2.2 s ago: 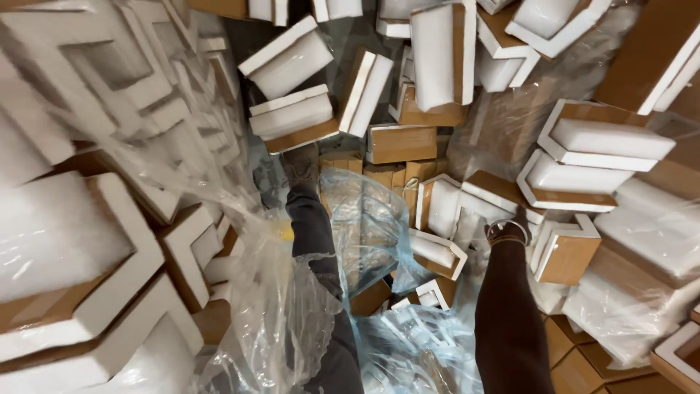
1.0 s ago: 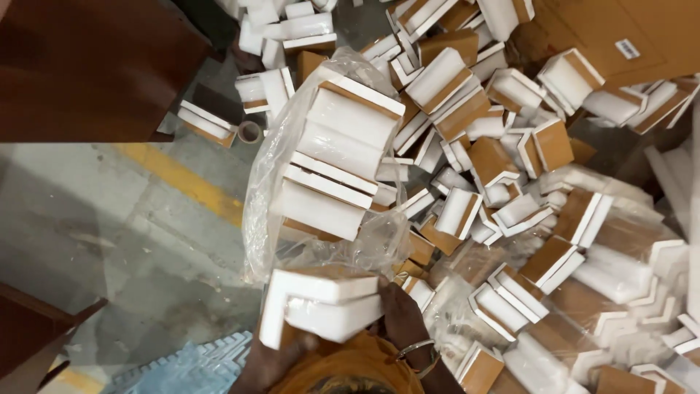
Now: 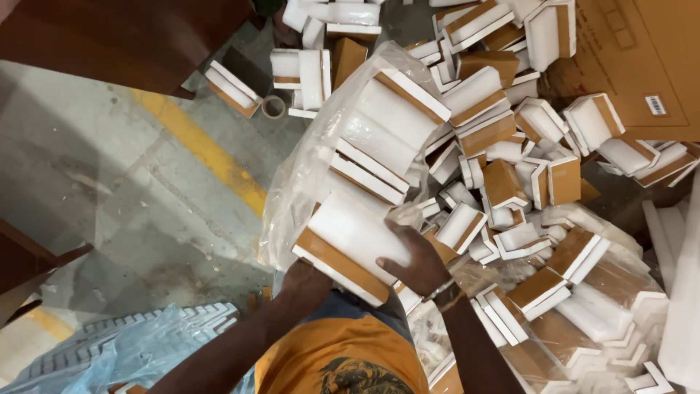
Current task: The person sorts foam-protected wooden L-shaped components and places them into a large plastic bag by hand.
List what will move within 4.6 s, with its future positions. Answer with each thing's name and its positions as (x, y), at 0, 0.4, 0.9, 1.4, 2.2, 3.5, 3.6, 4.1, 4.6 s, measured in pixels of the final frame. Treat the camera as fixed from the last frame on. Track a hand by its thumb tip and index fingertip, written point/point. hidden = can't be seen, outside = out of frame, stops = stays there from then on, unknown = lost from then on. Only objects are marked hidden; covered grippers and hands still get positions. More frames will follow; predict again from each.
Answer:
large clear plastic bag of stacked corner pieces: (355, 170) (351, 175) (347, 165) (346, 148) (355, 151) (361, 154) (362, 155) (370, 152) (386, 142)
foam-lined brown L-shaped corner piece: (348, 246) (334, 252) (334, 233) (334, 216) (330, 218) (333, 220) (336, 217) (352, 212) (352, 212)
left hand: (326, 281)/(328, 268) (317, 311)/(320, 297) (313, 307)/(318, 294) (343, 280)/(344, 276) (349, 288)/(355, 283) (319, 140)/(322, 137) (319, 149)/(319, 139) (333, 146)/(313, 129) (362, 150)/(354, 149)
right hand: (378, 263)/(389, 221) (361, 251)/(365, 234) (350, 244)/(365, 213) (345, 220)/(375, 199) (356, 226)/(373, 217) (370, 189)/(399, 190) (373, 186)/(399, 187) (360, 182)/(408, 137) (344, 180)/(377, 135)

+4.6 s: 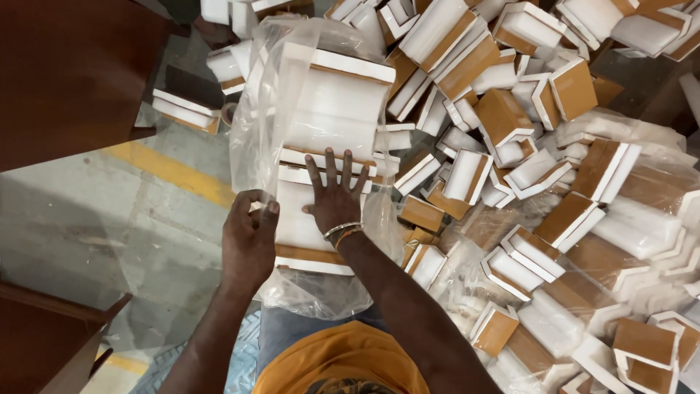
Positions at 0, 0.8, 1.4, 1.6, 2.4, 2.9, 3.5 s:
large clear plastic bag of stacked corner pieces: (315, 164) (299, 157) (296, 179) (299, 186) (323, 168) (327, 116) (316, 125)
left hand: (275, 204)/(271, 204) (229, 196)/(231, 192) (132, 326)/(139, 316) (123, 320)/(131, 311) (270, 62)/(276, 81) (300, 24)/(298, 19) (260, 115)/(231, 45)
right hand: (303, 211)/(308, 156) (385, 203)/(386, 198) (385, 213)/(385, 210) (403, 172)/(398, 187) (395, 82)/(389, 76) (316, 91)/(338, 49) (342, 118)/(386, 79)

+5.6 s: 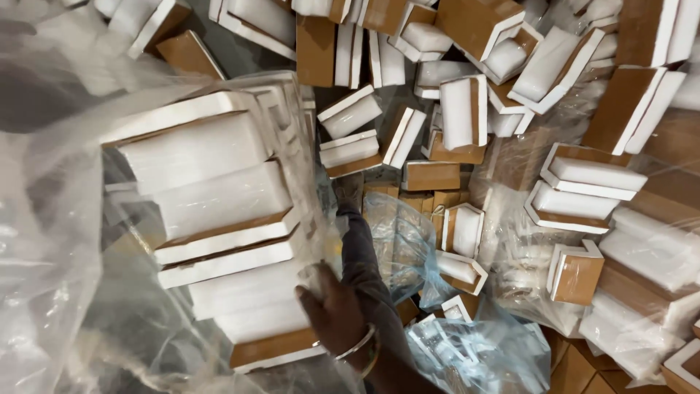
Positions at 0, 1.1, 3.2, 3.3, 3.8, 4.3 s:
large clear plastic bag of stacked corner pieces: (208, 230) (175, 201) hidden (250, 160) (264, 195) (264, 195)
foam-lined brown L-shaped corner piece: (459, 271) (459, 271) (505, 201) (500, 189) (396, 180) (323, 175)
right hand: (300, 290)/(309, 272) (313, 392)/(316, 353) (491, 225)/(519, 211) (494, 216)/(519, 207) (415, 229)/(420, 192) (388, 219)/(425, 163)

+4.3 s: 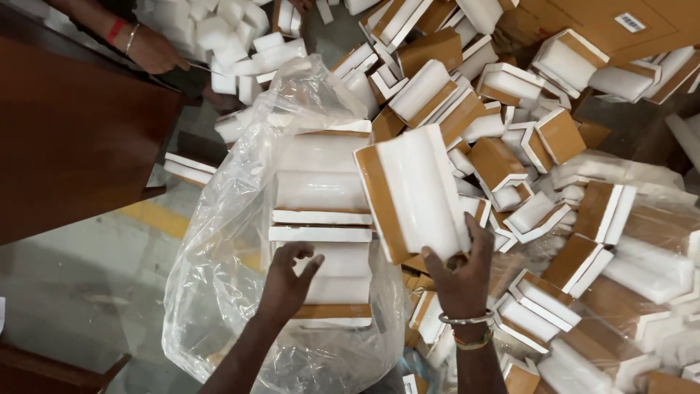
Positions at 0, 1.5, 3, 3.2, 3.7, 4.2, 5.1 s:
large clear plastic bag of stacked corner pieces: (290, 230) (290, 228) (311, 208) stops
foam-lined brown L-shaped corner piece: (413, 195) (347, 253) (331, 304) (327, 297) (332, 291) (340, 288) (344, 287)
left hand: (321, 261)/(312, 249) (329, 351)/(319, 343) (301, 324)/(279, 282) (297, 319)/(278, 282) (313, 294)/(290, 263) (326, 318)/(309, 262) (322, 316)/(311, 275)
right hand: (424, 252)/(463, 216) (381, 264)/(382, 235) (387, 301)/(394, 285) (358, 298)/(371, 268) (361, 291)/(374, 266) (354, 302)/(357, 282) (496, 296)/(518, 293)

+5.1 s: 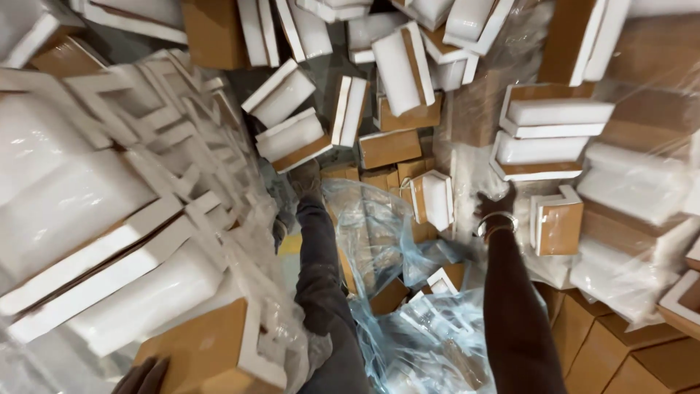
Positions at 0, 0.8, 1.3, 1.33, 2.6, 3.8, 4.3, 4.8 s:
foam-lined brown L-shaped corner piece: (538, 156) (476, 145) (339, 174) (340, 175) (286, 186) (270, 184) (262, 185) (279, 204)
left hand: (224, 366)/(182, 326) (236, 354)/(192, 294) (243, 355)/(197, 298) (245, 355)/(198, 299) (247, 332)/(169, 322) (247, 324)/(171, 321) (245, 327)/(156, 325) (234, 338)/(140, 335)
right hand: (480, 195)/(505, 182) (463, 193)/(485, 176) (314, 307)/(293, 235) (314, 301)/(289, 234) (124, 279)/(127, 249) (259, 285)/(213, 225) (234, 257)/(251, 175) (245, 275)/(237, 200)

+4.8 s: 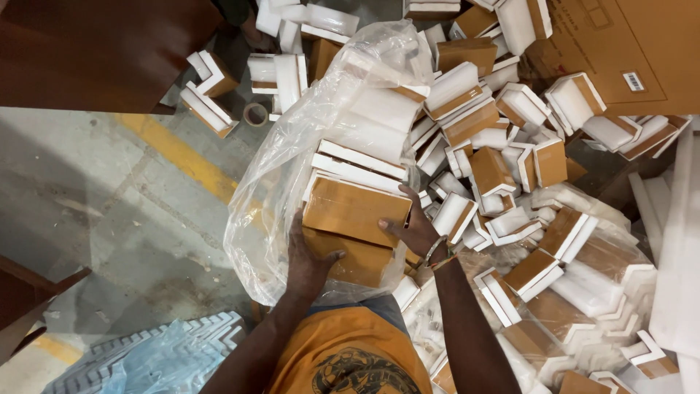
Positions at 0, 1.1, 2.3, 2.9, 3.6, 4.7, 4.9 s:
foam-lined brown L-shaped corner piece: (350, 257) (350, 257) (332, 245) (337, 234) (341, 239) stops
foam-lined brown L-shaped corner piece: (355, 210) (353, 191) (357, 186) (358, 174) (343, 190) stops
left hand: (343, 255)/(294, 210) (331, 222)/(293, 194) (322, 178)/(306, 167) (323, 214)/(290, 185) (322, 220)/(296, 194) (340, 178)/(298, 149) (344, 181)/(300, 150)
right hand: (382, 223)/(403, 187) (384, 199)/(398, 180) (360, 261)/(385, 229) (406, 198)/(438, 182) (371, 198)/(372, 170) (365, 200)/(400, 177) (367, 200)/(395, 178)

